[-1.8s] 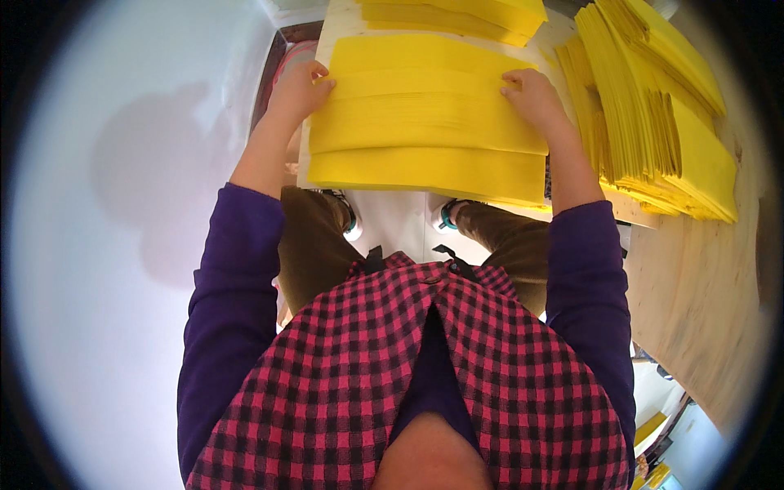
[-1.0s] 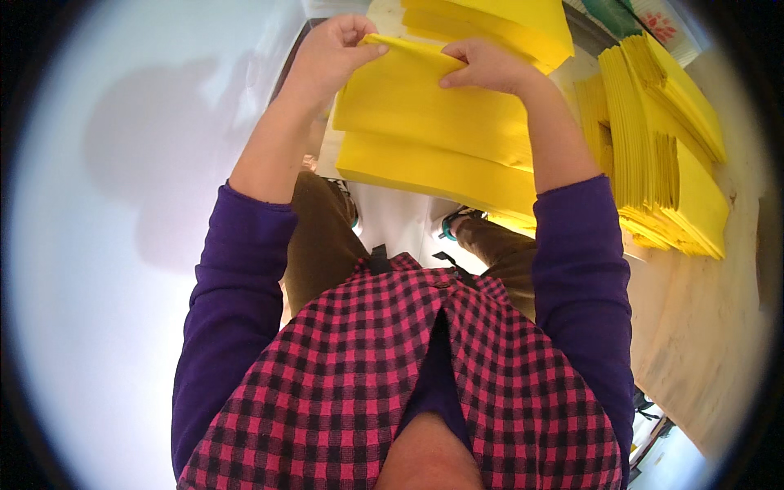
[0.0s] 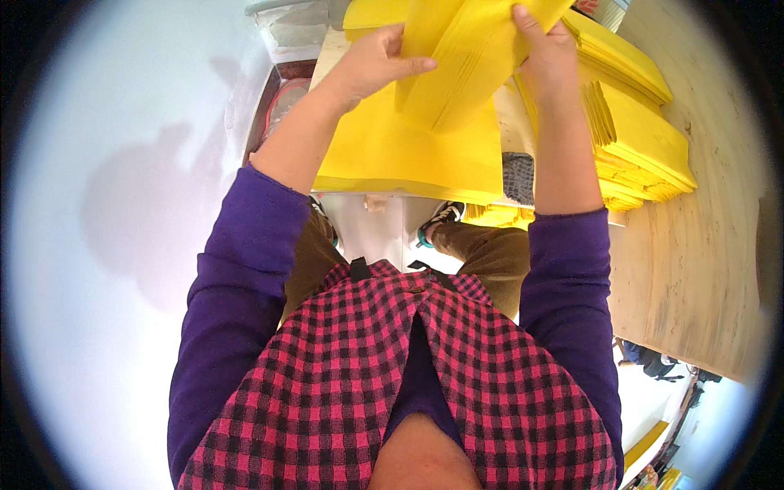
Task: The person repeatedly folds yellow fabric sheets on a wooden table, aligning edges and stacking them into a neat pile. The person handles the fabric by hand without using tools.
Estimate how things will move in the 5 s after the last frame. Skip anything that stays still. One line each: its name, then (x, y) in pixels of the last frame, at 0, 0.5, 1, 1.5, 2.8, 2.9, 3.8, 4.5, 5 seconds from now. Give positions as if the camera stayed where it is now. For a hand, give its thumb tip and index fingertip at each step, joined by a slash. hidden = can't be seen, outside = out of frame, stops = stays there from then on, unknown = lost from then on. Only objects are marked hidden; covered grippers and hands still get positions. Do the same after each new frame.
folded yellow fabric bundle: (469, 51) (464, 70) (433, 161) (442, 170) (476, 212) (480, 212) (589, 197) (669, 86) (635, 127)
left hand: (434, 63)/(433, 42) (429, 83)/(428, 76) (411, 178)/(420, 185) (421, 188)/(430, 192) (499, 187)/(511, 180) (504, 190)/(517, 185) (462, 123)/(464, 112) (607, 42)/(633, 44) (593, 110)/(617, 116)
right hand: (511, 11)/(504, 2) (528, 35)/(526, 13) (462, 107)/(451, 112) (489, 206)/(474, 200) (522, 265)/(515, 260) (525, 267)/(519, 262) (651, 242)/(653, 232) (712, 163)/(714, 149) (686, 180)/(683, 166)

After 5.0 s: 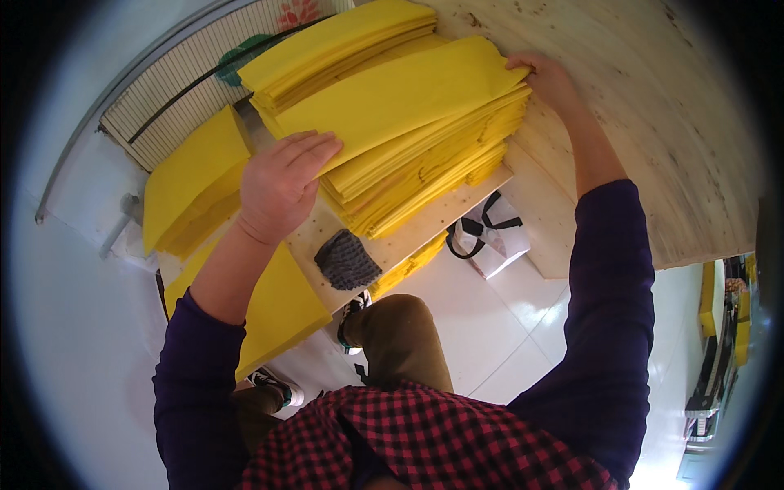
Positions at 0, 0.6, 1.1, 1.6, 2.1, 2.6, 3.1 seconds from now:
left hand: (308, 168)/(335, 142) (320, 168)/(348, 145) (322, 168)/(355, 141) (294, 134)/(292, 102) (292, 108)/(302, 98) (285, 110)/(299, 99) (283, 111)/(296, 97)
right hand: (527, 74)/(509, 64) (508, 57)/(506, 56) (523, 74)/(517, 73) (526, 72)/(513, 60) (481, 85)/(459, 65) (400, 131)/(370, 119) (391, 161)/(371, 121)

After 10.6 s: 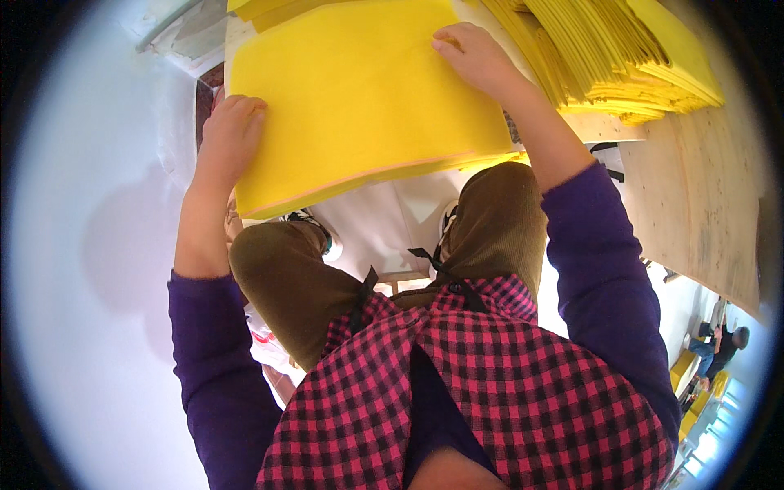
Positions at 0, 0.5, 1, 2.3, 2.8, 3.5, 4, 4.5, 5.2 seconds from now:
left hand: (256, 113)/(259, 106) (248, 114)/(249, 106) (245, 130)/(246, 119) (255, 144)/(259, 134) (253, 135)/(257, 127) (254, 124)/(258, 118) (263, 133)/(266, 129) (256, 117)/(258, 110) (266, 149)/(268, 128)
right hand: (435, 43)/(441, 40) (440, 42)/(446, 38) (453, 49)/(454, 41) (449, 97)/(448, 85) (444, 98)/(442, 81) (447, 76)/(446, 67) (450, 93)/(449, 83) (444, 67)/(445, 60) (449, 105)/(444, 79)

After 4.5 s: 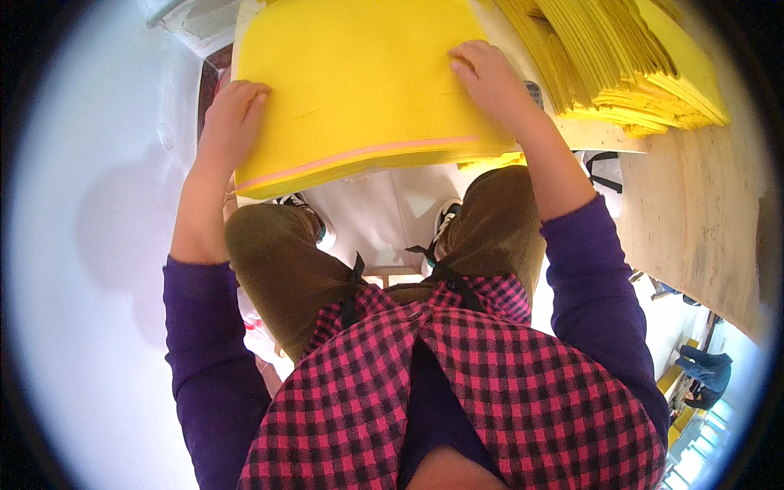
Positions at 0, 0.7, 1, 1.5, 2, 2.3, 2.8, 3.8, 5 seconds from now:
left hand: (261, 95)/(264, 89) (268, 127)/(272, 106) (264, 129)/(267, 113) (263, 126)/(265, 118) (261, 140)/(264, 131) (263, 140)/(265, 133) (261, 142)/(265, 131) (251, 108)/(249, 107) (256, 119)/(260, 121)
right hand: (453, 61)/(455, 55) (456, 99)/(453, 73) (465, 97)/(462, 82) (466, 90)/(469, 83) (472, 100)/(472, 91) (471, 103)/(472, 94) (470, 110)/(468, 100) (484, 81)/(481, 77) (460, 84)/(457, 80)

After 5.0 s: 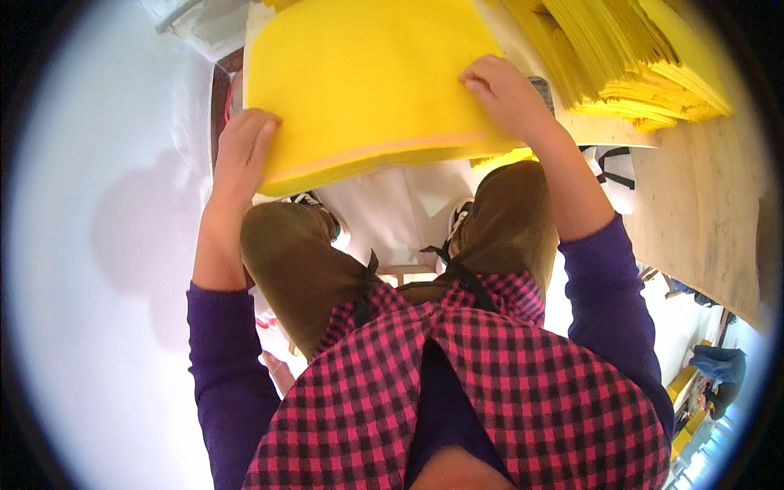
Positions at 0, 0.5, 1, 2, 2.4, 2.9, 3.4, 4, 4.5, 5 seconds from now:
yellow fabric sheet: (370, 76) (373, 73) (390, 66) stops
dark gray knitted cloth: (540, 93) (540, 93) (540, 93) (532, 101) (559, 109) (577, 111) stops
left hand: (269, 118)/(273, 120) (261, 102)/(267, 99) (384, 95)/(394, 75) (410, 115)/(411, 89) (409, 114)/(410, 88) (405, 109)/(407, 79) (408, 112)/(410, 85) (409, 111)/(407, 87) unknown
right hand: (469, 81)/(466, 77) (471, 62)/(468, 53) (511, 135)/(522, 112) (518, 110)/(521, 103) (546, 96)/(526, 79) (527, 49)/(487, 45) (530, 77)/(513, 62) (502, 135)/(496, 101) (505, 124)/(501, 93) (497, 109)/(494, 85)

